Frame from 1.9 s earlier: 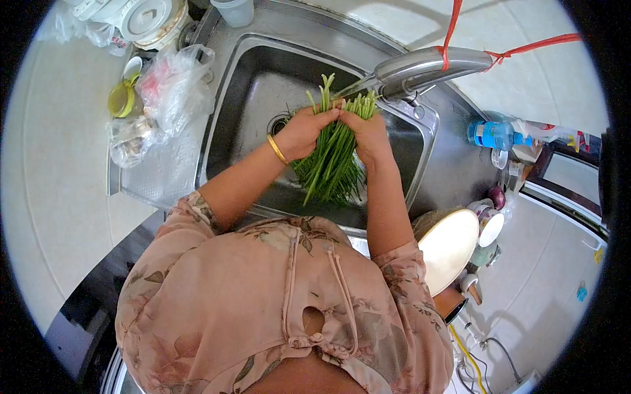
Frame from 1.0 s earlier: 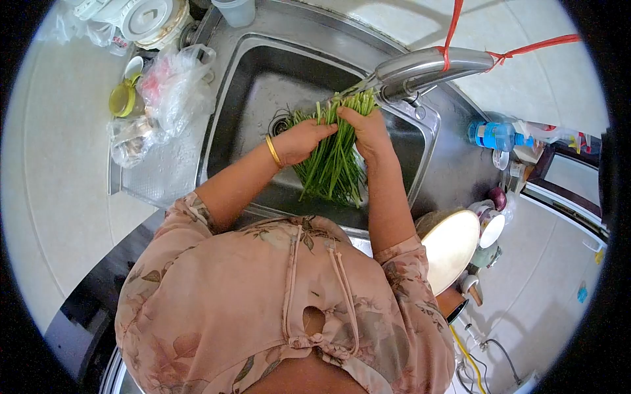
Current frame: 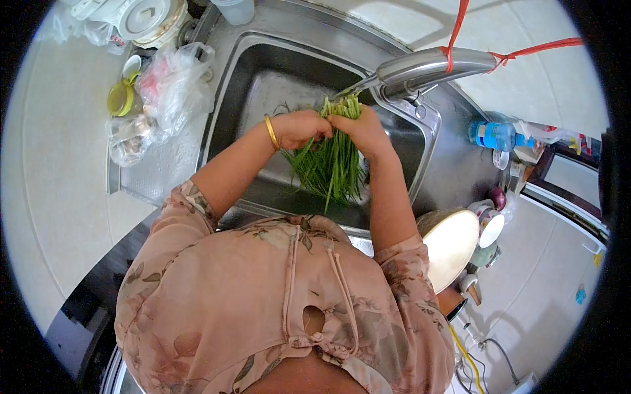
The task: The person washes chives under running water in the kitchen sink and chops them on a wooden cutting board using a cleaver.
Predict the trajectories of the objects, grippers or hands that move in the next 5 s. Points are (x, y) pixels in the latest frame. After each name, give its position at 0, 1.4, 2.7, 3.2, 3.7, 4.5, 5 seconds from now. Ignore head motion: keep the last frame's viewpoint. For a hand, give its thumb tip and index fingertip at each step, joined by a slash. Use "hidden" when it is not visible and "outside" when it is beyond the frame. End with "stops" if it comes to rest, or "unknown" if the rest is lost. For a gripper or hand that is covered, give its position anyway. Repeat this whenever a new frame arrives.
bunch of green chives: (335, 146) (324, 142) (318, 138) (315, 136) (284, 97) (326, 91) (297, 99)
left hand: (332, 134)/(328, 140) (338, 137)/(349, 136) (333, 137)/(348, 127) (321, 113)/(339, 108) (296, 88)/(302, 70) (351, 94)/(342, 82) (320, 102)/(308, 96)
right hand: (332, 120)/(332, 114) (350, 60)/(326, 64) (353, 93)/(343, 91) (366, 88)/(366, 95) (405, 80)/(403, 86) (316, 140)/(317, 137) (291, 153)/(291, 153)

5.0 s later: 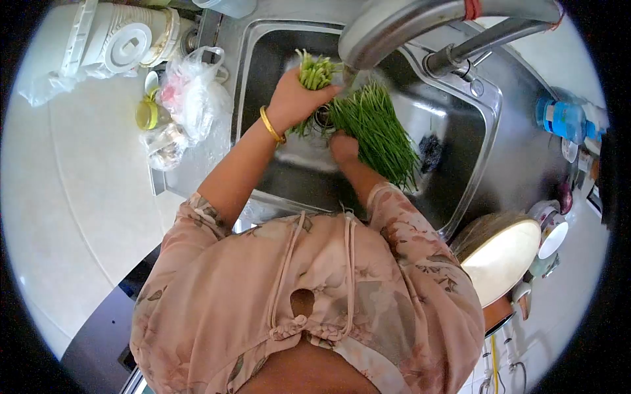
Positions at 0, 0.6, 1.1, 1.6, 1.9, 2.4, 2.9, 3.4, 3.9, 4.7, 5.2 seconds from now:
bunch of green chives: (311, 91) (289, 109) (345, 136) (366, 113) (413, 249) (438, 319) (433, 311) (431, 308) (432, 309) (442, 299) (442, 299)
steel cleaver: hidden hidden hidden (427, 335) (427, 335) (429, 336) (423, 359) (427, 354) (438, 346) (408, 349) (404, 352)
left hand: (338, 91)/(325, 83) (317, 98)/(310, 95) (370, 149)/(377, 126) (374, 150)/(380, 130) (421, 308)/(429, 296) (431, 341)/(435, 336) (421, 335)/(435, 331) (426, 331)/(432, 329) (427, 332)/(432, 330) (425, 345)/(437, 340) (405, 353)/(413, 352)
right hand: (337, 141)/(338, 141) (339, 138)/(347, 134) (361, 151)/(367, 141) (388, 280)/(397, 269) (407, 320)/(414, 318) (397, 345)/(411, 346) (397, 365)/(399, 364) (401, 360)/(402, 359) (414, 350)/(412, 350) (388, 348)/(386, 346) (377, 354)/(376, 352)

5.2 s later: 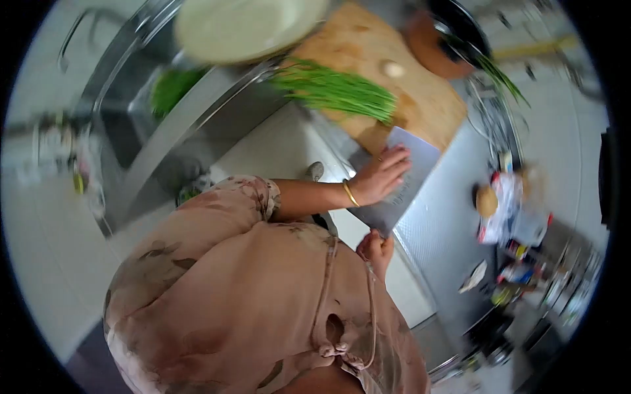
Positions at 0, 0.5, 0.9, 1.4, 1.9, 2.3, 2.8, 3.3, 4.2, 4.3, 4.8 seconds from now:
bunch of green chives: (335, 89) (335, 89) (335, 89) (335, 89) (335, 86) (326, 87) (284, 85) (115, 78) (129, 90) (135, 86) (132, 78)
steel cleaver: (399, 182) (150, 224) (131, 238) (401, 206) (436, 136) (449, 136) (379, 122) hidden hidden hidden hidden
left hand: (401, 181)/(409, 164) (148, 221)/(145, 221) (141, 231)/(142, 229) (142, 222)/(136, 234) (355, 122)/(369, 80) (372, 109)/(379, 93) (260, 45)/(264, 31) (78, 76)/(81, 72) (84, 92)/(95, 73) (92, 91)/(102, 73) (81, 92)/(95, 73)
right hand: (374, 229)/(373, 231) (184, 241)/(186, 236) (161, 245)/(166, 243) (381, 242)/(389, 240) (408, 171)/(420, 162) (411, 187)/(423, 178) (300, 98)/(300, 84) (74, 66)/(81, 62) (88, 78)/(96, 74) (92, 74)/(103, 75) (95, 65)/(104, 70)

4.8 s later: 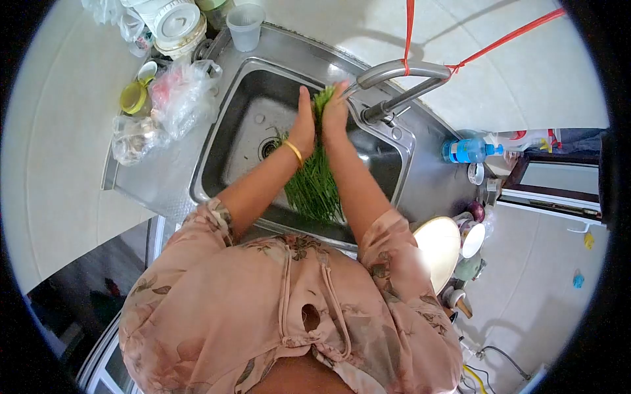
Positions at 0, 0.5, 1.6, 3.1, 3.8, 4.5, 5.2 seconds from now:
bunch of green chives: (318, 133) (322, 133) (322, 130) (320, 101) (315, 125) (324, 142) (319, 139)
left hand: (300, 89)/(330, 96) (336, 108)/(337, 99) (324, 91)/(339, 96) (335, 81)/(335, 78) (315, 90)/(334, 98) (311, 98)/(330, 100) (314, 105)/(327, 105)
right hand: (341, 87)/(327, 91) (364, 90)/(336, 83) (323, 119)/(330, 110) (331, 115)/(343, 104) (320, 109)/(336, 101) (326, 107)/(325, 109) (326, 106)/(321, 104)

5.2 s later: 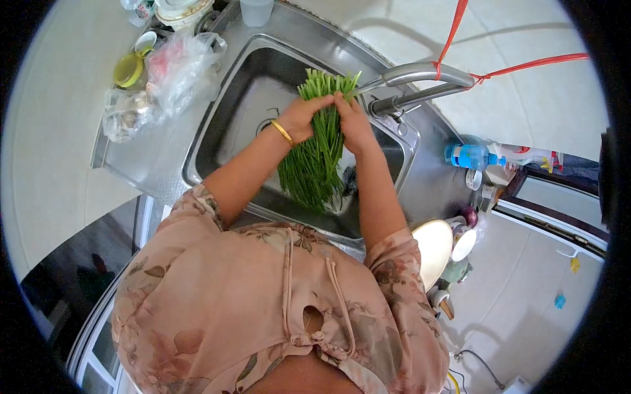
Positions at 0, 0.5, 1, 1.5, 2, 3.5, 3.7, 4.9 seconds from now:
bunch of green chives: (324, 128) (326, 128) (325, 125) (325, 105) (334, 127) (321, 91) (304, 73) (329, 101)
left hand: (327, 93)/(340, 95) (320, 82)/(342, 89) (335, 87)/(344, 91) (333, 70)/(338, 70) (356, 104)/(354, 107) (319, 56)/(322, 63) (292, 27)/(294, 34) (314, 54)/(326, 71)
right hand: (339, 96)/(333, 93) (335, 96)/(329, 93) (327, 90)/(337, 83) (327, 108)/(333, 111) (348, 134)/(342, 123) (328, 128)/(330, 130) (349, 148)/(351, 148) (323, 135)/(326, 128)

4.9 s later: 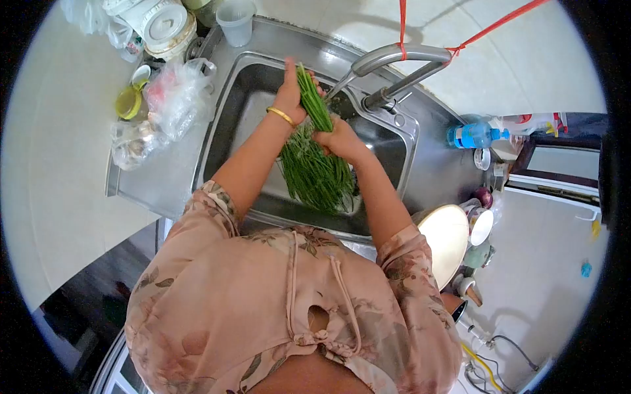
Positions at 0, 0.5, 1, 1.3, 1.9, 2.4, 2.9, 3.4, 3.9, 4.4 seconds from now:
bunch of green chives: (314, 103) (329, 113) (327, 122) (327, 122) (321, 134) (314, 126) (307, 149) (331, 195) (468, 346) (447, 327)
left hand: (292, 62)/(307, 75) (341, 101)/(342, 94) (344, 112)/(335, 96) (344, 110)/(340, 93) (319, 86)/(337, 91) (333, 91)/(334, 90) (299, 119)/(299, 120) (330, 155)/(335, 162) (410, 227)/(409, 227) (343, 201)/(343, 204)
right hand: (315, 136)/(317, 129) (319, 139)/(321, 137) (311, 143)/(352, 107) (313, 138)/(328, 117) (330, 126)/(316, 129) (306, 117)/(297, 120) (293, 160)/(298, 149) (342, 224)/(344, 213) (464, 347)/(470, 341) (453, 326)/(459, 322)

